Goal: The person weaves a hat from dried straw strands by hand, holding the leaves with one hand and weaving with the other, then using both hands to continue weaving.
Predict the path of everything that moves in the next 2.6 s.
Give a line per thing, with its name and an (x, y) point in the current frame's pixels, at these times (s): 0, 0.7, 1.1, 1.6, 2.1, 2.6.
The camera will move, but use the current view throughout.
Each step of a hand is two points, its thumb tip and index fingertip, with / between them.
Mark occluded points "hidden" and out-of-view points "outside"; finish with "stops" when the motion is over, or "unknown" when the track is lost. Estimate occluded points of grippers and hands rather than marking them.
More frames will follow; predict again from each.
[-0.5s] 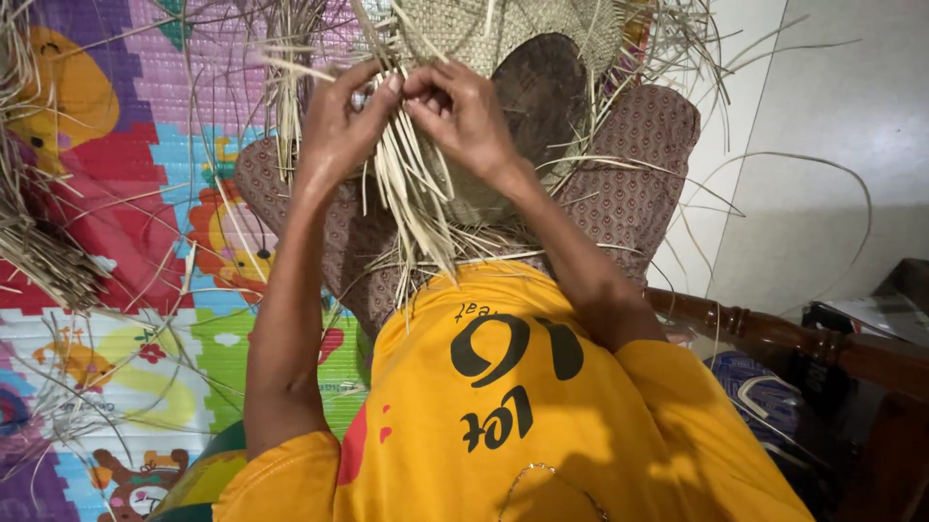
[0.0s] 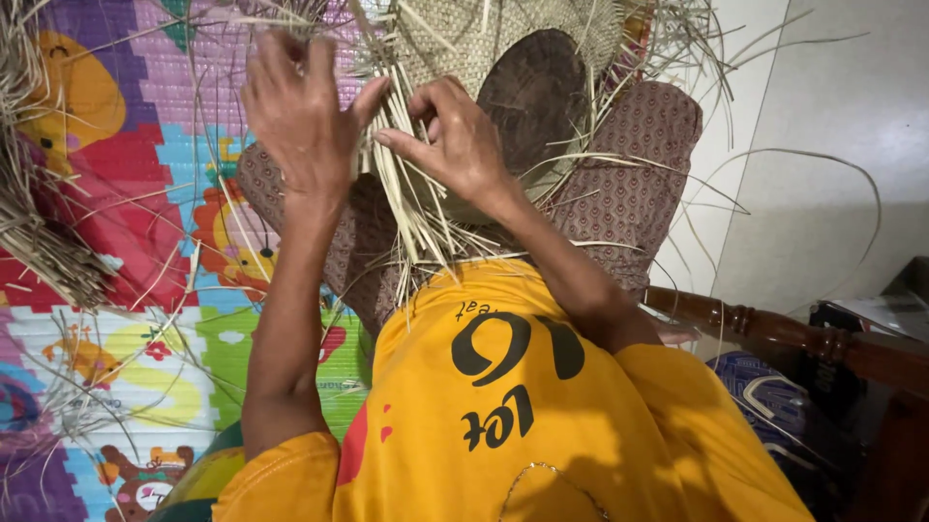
left hand: (393, 69)/(323, 48) (361, 50)/(363, 70) (380, 55)/(375, 76) (397, 56)/(398, 58) (370, 60)/(390, 60) (388, 59)/(389, 60)
right hand: (382, 132)/(415, 109) (400, 139)/(425, 138) (400, 138)/(423, 138) (400, 138)/(421, 134) (397, 140)/(424, 139) (403, 135)/(424, 136)

